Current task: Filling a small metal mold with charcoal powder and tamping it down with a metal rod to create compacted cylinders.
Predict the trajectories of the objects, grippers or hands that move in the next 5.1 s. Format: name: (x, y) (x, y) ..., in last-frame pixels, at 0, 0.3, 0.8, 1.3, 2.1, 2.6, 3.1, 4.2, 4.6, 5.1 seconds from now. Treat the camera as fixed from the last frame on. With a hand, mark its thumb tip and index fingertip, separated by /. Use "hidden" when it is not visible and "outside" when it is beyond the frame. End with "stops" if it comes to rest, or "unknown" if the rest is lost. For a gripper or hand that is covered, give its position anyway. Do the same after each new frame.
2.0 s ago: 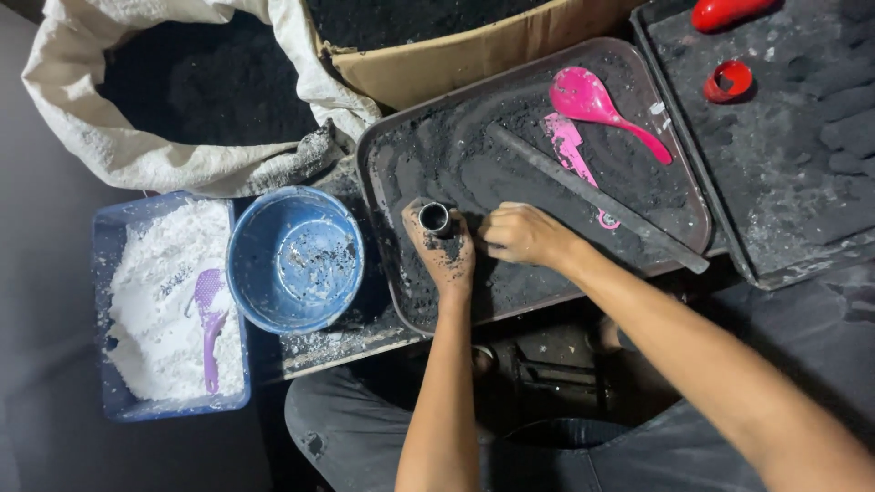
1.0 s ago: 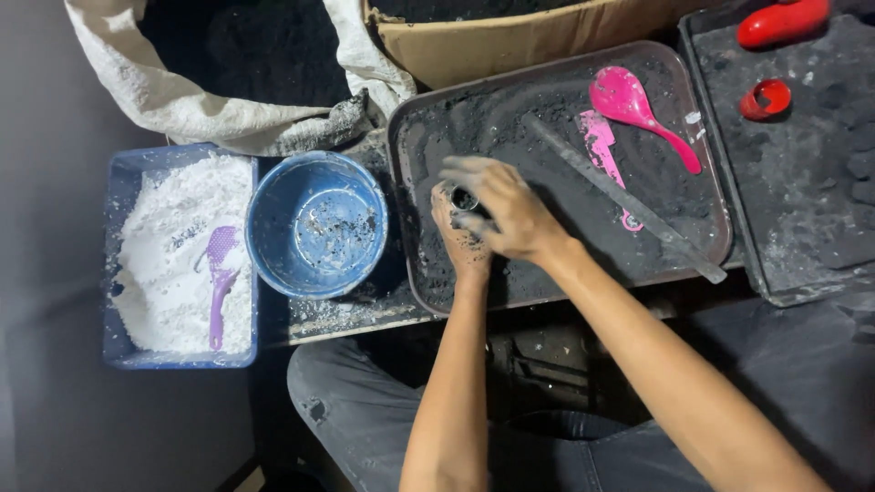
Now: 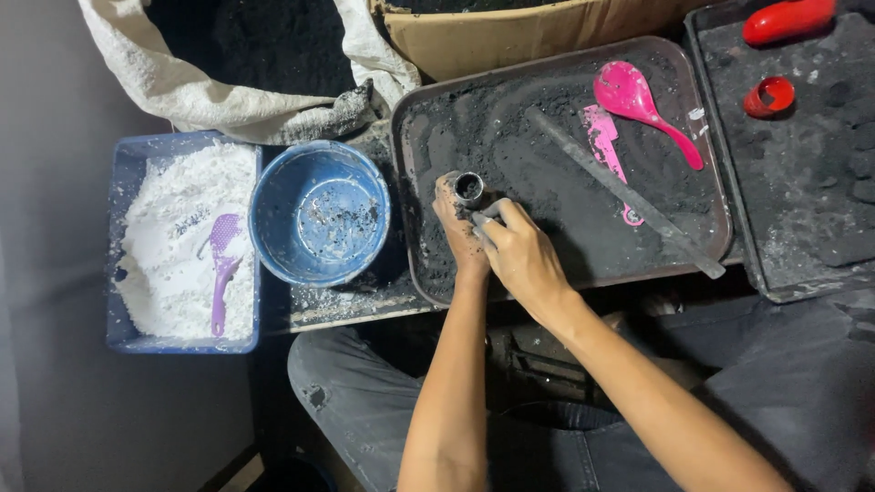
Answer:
left hand: (470, 188)/(452, 175) (492, 193)/(476, 191) (488, 192)/(477, 191) (495, 194)/(470, 196) (484, 193)/(470, 202) (491, 188)/(471, 195) (489, 192)/(458, 192) (488, 200)/(462, 191) (485, 193)/(469, 188) (483, 191)/(472, 192)
right hand: (482, 238)/(481, 227) (489, 224)/(486, 214) (495, 222)/(496, 214) (489, 215)/(489, 200) (486, 221)/(491, 206) (488, 214)/(493, 199) (482, 223)/(486, 209) (485, 224)/(489, 206) (641, 210)/(642, 199) (535, 244)/(531, 208)

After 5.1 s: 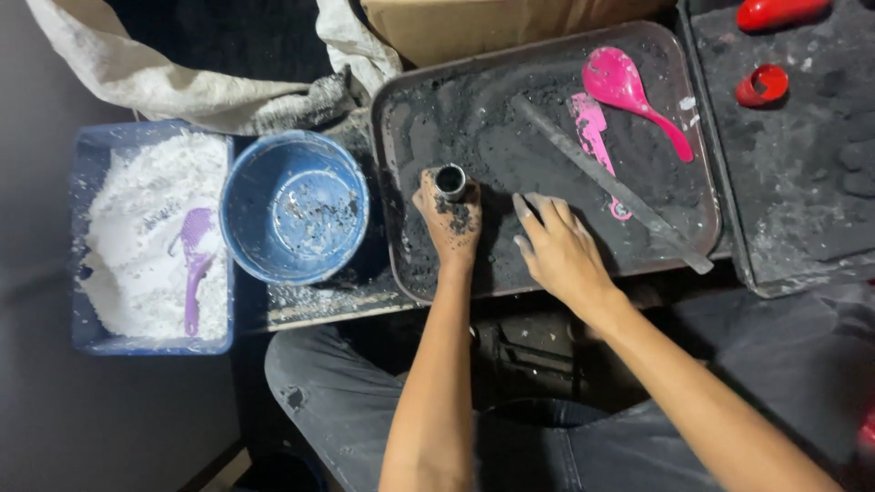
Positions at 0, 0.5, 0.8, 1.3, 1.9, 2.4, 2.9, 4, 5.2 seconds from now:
left hand: (465, 185)/(453, 186) (466, 184)/(454, 186) (464, 186)/(454, 185) (463, 185)/(456, 189) (472, 185)/(456, 181) (464, 206)/(449, 194) (464, 206)/(434, 170) (469, 205)/(438, 170) (460, 202)/(438, 165)
right hand: (520, 239)/(515, 202) (490, 264)/(488, 243) (495, 272)/(487, 258) (519, 274)/(513, 276) (438, 183)/(436, 178) (490, 236)/(489, 211) (471, 280)/(472, 276) (501, 320)/(499, 293) (487, 119)/(467, 150)

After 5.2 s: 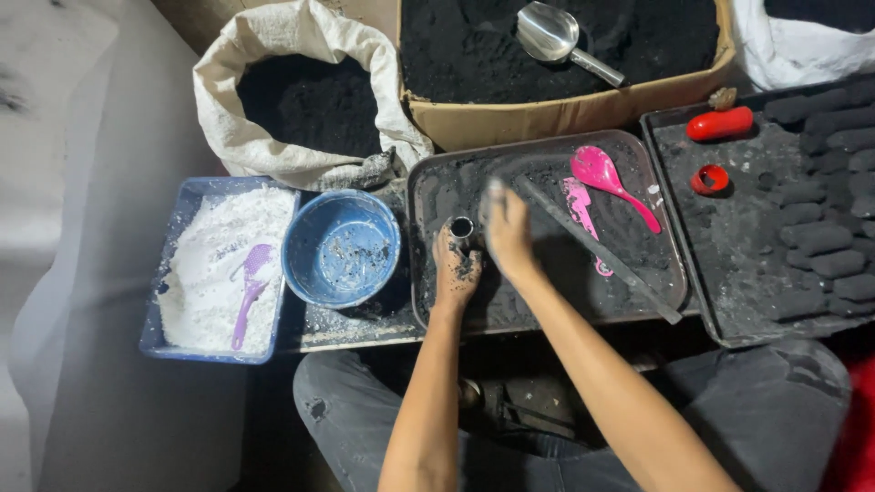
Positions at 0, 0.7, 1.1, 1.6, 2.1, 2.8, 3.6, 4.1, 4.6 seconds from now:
long gray metal tamping rod: (600, 250) (600, 250) (599, 251) (640, 238) (662, 194) (494, 178) (476, 166) (472, 167) (459, 163)
left hand: (473, 251)/(457, 222) (476, 249)/(473, 228) (474, 252)/(465, 234) (473, 241)/(463, 225) (472, 254)/(458, 227) (477, 241)/(466, 232) (446, 257)/(446, 237) (492, 252)/(467, 225) (482, 223)/(460, 235)
right hand: (496, 187)/(480, 208) (468, 248)/(466, 227) (623, 293)/(642, 252) (622, 268)/(610, 238) (697, 146)/(676, 201) (444, 158)/(477, 195) (430, 151)/(445, 181) (431, 151)/(452, 182) (414, 165)/(451, 185)

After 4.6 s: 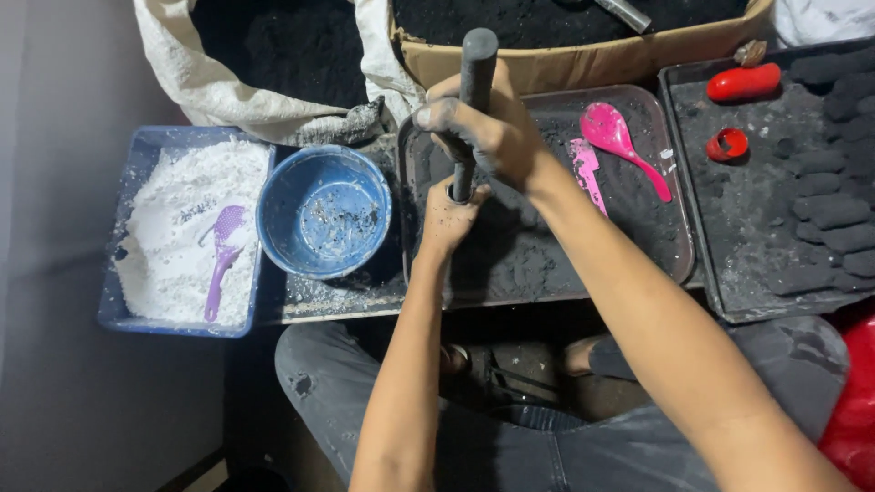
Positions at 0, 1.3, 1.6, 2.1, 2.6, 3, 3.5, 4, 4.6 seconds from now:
long gray metal tamping rod: (470, 116) (467, 121) (447, 135) (436, 127) (449, 121) (469, 121) (453, 147) (500, 110) (447, 115)
left hand: (485, 189)/(461, 201) (474, 208)/(459, 197) (482, 194)/(474, 197) (475, 205)/(473, 194) stops
right hand: (422, 117)/(465, 143) (420, 88)/(456, 116) (406, 139)/(420, 129) (405, 105)/(413, 139) (427, 117)/(433, 112) (427, 86)/(440, 119) (405, 169)/(440, 143) (471, 60)/(465, 96) (401, 89)/(401, 81)

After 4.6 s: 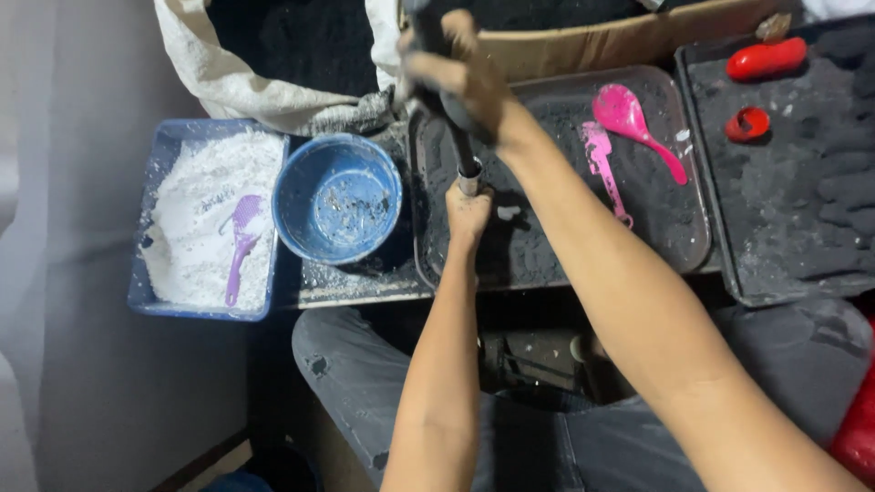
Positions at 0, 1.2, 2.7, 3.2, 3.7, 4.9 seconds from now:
short silver metal tube mold: (469, 179) (477, 190) (480, 159) (468, 174) (492, 169) (514, 191)
long gray metal tamping rod: (444, 89) (531, 139) (678, 265) (604, 269) (579, 279) (569, 275)
left hand: (485, 193)/(482, 190) (487, 200)/(479, 187) (500, 143)/(479, 117) (473, 131)/(437, 154) (478, 130)/(500, 142) (532, 165)/(534, 181)
right hand: (404, 68)/(404, 62) (488, 171)/(503, 150) (706, 374)/(673, 281) (611, 308)/(612, 302) (607, 332)/(602, 337) (571, 304)/(574, 297)

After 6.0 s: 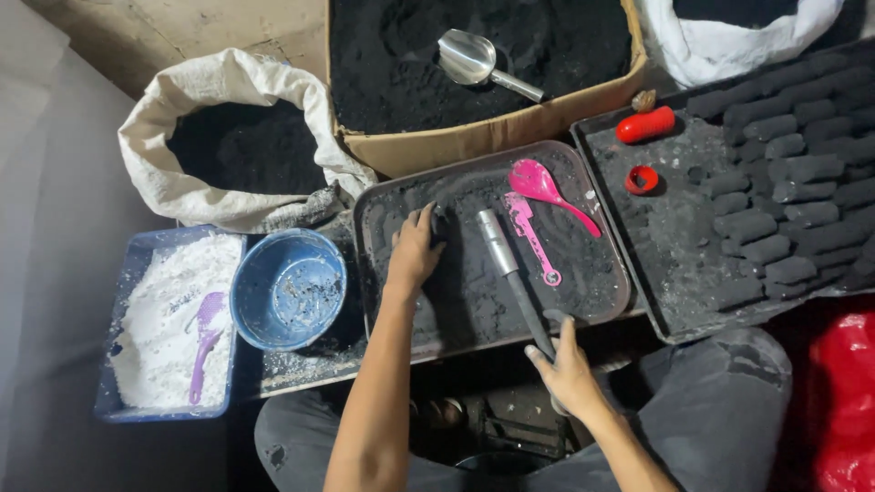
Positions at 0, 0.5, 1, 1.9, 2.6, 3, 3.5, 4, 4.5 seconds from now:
compacted charcoal cylinder: (439, 223) (478, 250) (499, 297) hidden hidden (807, 205) (800, 237) (798, 232) (793, 223)
left hand: (440, 246)/(431, 204) (497, 267)/(462, 222) (495, 324)/(486, 263) (455, 287)/(444, 267) (456, 284)/(445, 265) (452, 286)/(445, 266) stops
right hand: (531, 351)/(551, 316) (569, 322)/(572, 309) (492, 322)/(498, 278) (716, 194)/(751, 168) (706, 194)/(741, 170) (763, 204)/(821, 199) (759, 245)/(812, 246) (764, 243)/(812, 245) (755, 243)/(802, 234)

